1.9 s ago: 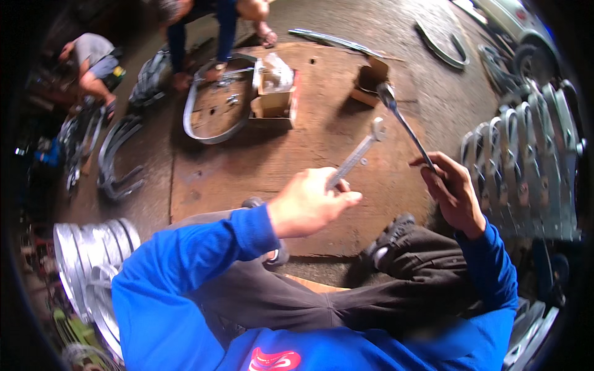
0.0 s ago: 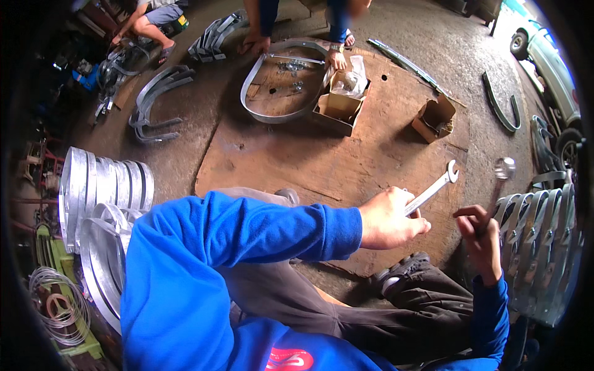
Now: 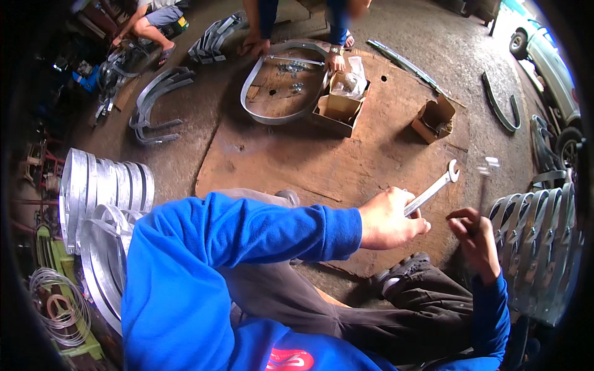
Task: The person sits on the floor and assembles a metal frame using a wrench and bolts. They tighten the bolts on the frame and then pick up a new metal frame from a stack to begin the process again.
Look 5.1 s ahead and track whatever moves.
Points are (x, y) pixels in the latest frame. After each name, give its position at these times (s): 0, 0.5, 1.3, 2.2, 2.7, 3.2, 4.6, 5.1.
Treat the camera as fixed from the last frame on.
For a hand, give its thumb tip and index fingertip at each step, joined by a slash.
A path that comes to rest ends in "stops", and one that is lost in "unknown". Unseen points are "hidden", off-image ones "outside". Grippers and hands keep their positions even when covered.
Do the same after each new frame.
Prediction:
silver open-end wrench: (429, 193) (424, 197) hidden (484, 200) (465, 208) (492, 238) (525, 257) (519, 259)
ring-end combination wrench: (484, 199) (451, 193) hidden (470, 179) (475, 193) (480, 210) (518, 223) (510, 227)
U-shaped metal frame with cross bolt: (284, 82) (284, 82) (284, 82) (244, 150) (254, 143) (249, 119) (386, 198) (385, 191)
left hand: (428, 229)/(411, 226) (424, 226)/(405, 223) (452, 242)/(447, 237) (260, 205)/(249, 195) (266, 186)/(260, 183) (249, 62)/(217, 49) (385, 269)/(388, 256) (363, 249)/(361, 246)
right hand: (454, 222)/(453, 222) (443, 230)/(447, 223) (462, 214)/(468, 196) (467, 205)/(478, 214) (467, 228)/(474, 224) (479, 243)/(482, 245) (510, 247)/(507, 261) (501, 252)/(502, 265)

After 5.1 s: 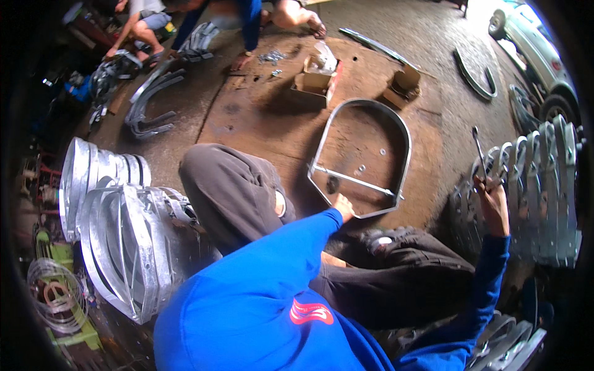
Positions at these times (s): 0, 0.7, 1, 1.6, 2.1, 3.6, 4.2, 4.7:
silver open-end wrench: (497, 179) (480, 151) (479, 154) (438, 188) (414, 179) stops
ring-end combination wrench: (481, 156) (468, 135) (467, 139) (433, 185) (417, 174) stops
left hand: (347, 214)/(345, 212) (306, 84)/(305, 76) (173, 138)/(178, 136) (265, 136)/(263, 136) (315, 172)/(322, 163) (320, 156)/(327, 145) (320, 154)/(331, 147) (318, 154)/(330, 150)
right hand: (477, 179)/(484, 195) (464, 159)/(471, 172) (466, 163)/(474, 175) (433, 201)/(444, 210) (406, 190)/(412, 184) (378, 202)/(385, 192) (381, 192)/(386, 185) (383, 196)/(388, 188)

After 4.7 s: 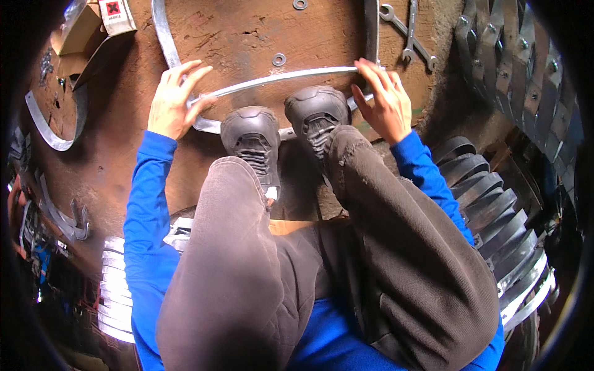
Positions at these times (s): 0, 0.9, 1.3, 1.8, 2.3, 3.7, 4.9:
ring-end combination wrench: (411, 24) (411, 24) (411, 24) (411, 24) (411, 24) (411, 24) (221, 78)
U-shaped metal frame with cross bolt: (269, 37) (271, 40) (271, 41) (269, 41) (268, 42) (269, 34) (279, 24)
left hand: (197, 89)/(208, 67) (200, 102)/(207, 78) (204, 106)/(209, 77) (201, 102)/(203, 75) (205, 105)/(207, 79) (202, 109)/(205, 93) (309, 79)/(299, 67)
right hand: (356, 84)/(359, 68) (357, 84)/(356, 60) (357, 81)/(356, 56) (358, 81)/(358, 57) (361, 80)/(356, 61) (351, 67)/(348, 51) (299, 85)/(294, 74)

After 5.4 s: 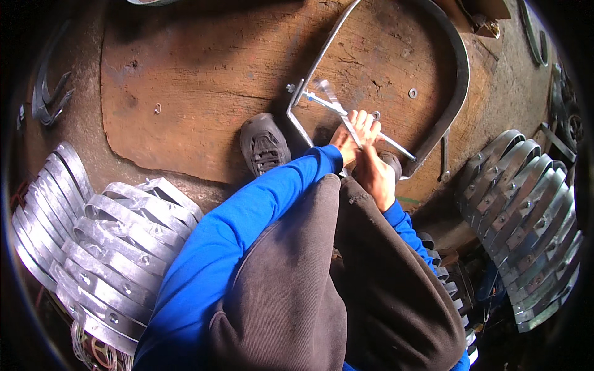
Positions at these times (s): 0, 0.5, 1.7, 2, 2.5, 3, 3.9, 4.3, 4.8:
ring-end combination wrench: (343, 116) (335, 119) (388, 67) (388, 67) (388, 67) (388, 67) (425, 100) (464, 169) (363, 122)
left hand: (380, 140)/(373, 127) (380, 140)/(371, 128) (372, 137)/(367, 130) (354, 154)/(354, 145) (349, 159)/(349, 149) (349, 153)/(348, 142) (368, 133)/(366, 123) (369, 136)/(360, 121) (358, 135)/(358, 125)
right hand: (356, 157)/(358, 151) (350, 159)/(355, 161) (360, 92)/(365, 75) (308, 105)/(315, 95) (308, 107)/(316, 101) (306, 101)/(315, 89) (403, 104)/(413, 89) (449, 154)/(448, 146) (334, 120)/(335, 115)

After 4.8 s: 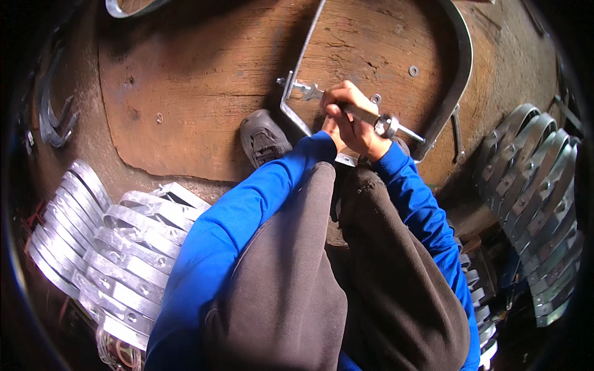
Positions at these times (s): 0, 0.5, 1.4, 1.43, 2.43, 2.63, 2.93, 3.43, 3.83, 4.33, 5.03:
silver open-end wrench: (457, 133) (457, 133) (457, 133) (457, 133) (457, 133) (457, 133) (457, 133) (461, 153) (429, 176) (220, 98) (270, 70)
ring-end combination wrench: (347, 108) (307, 130) (292, 136) (290, 137) (344, 62) (478, 96) (471, 132) (461, 136) (472, 144) (349, 81) (448, 154)
left hand: (361, 121)/(361, 110) (355, 133)/(356, 123) (349, 140)/(351, 130) (349, 140)/(351, 130) (380, 118)/(374, 110) (388, 126)/(371, 103) (378, 119)/(364, 102) (318, 83)/(309, 79) (354, 194)/(374, 172) (213, 88)/(211, 79) (275, 62)/(264, 75)
right hand: (327, 108)/(329, 103) (317, 136)/(306, 124) (316, 141)/(297, 135) (314, 141)/(295, 135) (343, 69)/(339, 66) (469, 92)/(457, 90) (455, 133)/(461, 134) (453, 146)/(458, 149) (427, 122)/(413, 128) (340, 73)/(324, 93) (435, 142)/(431, 139)

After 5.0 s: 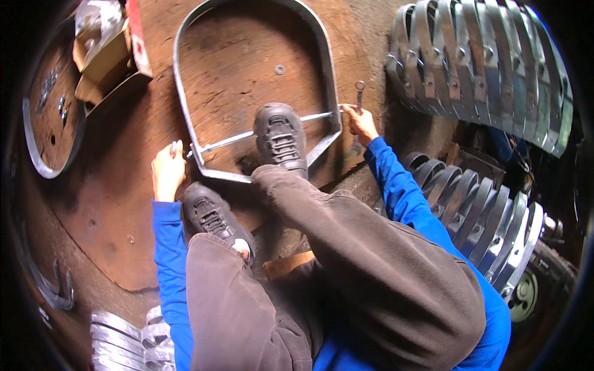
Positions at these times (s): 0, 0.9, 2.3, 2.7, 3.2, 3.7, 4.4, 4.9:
silver open-end wrench: (179, 152) (170, 162) (176, 162) (149, 177) (157, 135) (161, 168) (164, 130) (146, 158)
ring-end combination wrench: (358, 107) (349, 122) (354, 118) (362, 114) (270, 117) (235, 153) (235, 158) (239, 154)
left hand: (179, 144)/(179, 158) (184, 158)/(183, 153) (189, 152)/(188, 158) (125, 143)/(139, 150) (144, 98)/(154, 109) (144, 149)/(157, 152) (141, 91)/(152, 109) (154, 153)/(153, 141)
right hand: (345, 106)/(341, 106) (338, 111)/(336, 119) (339, 109)/(350, 116) (360, 98)/(346, 104) (253, 112)/(245, 115) (226, 155)/(221, 151) (228, 162)/(222, 159) (231, 160)/(227, 155)

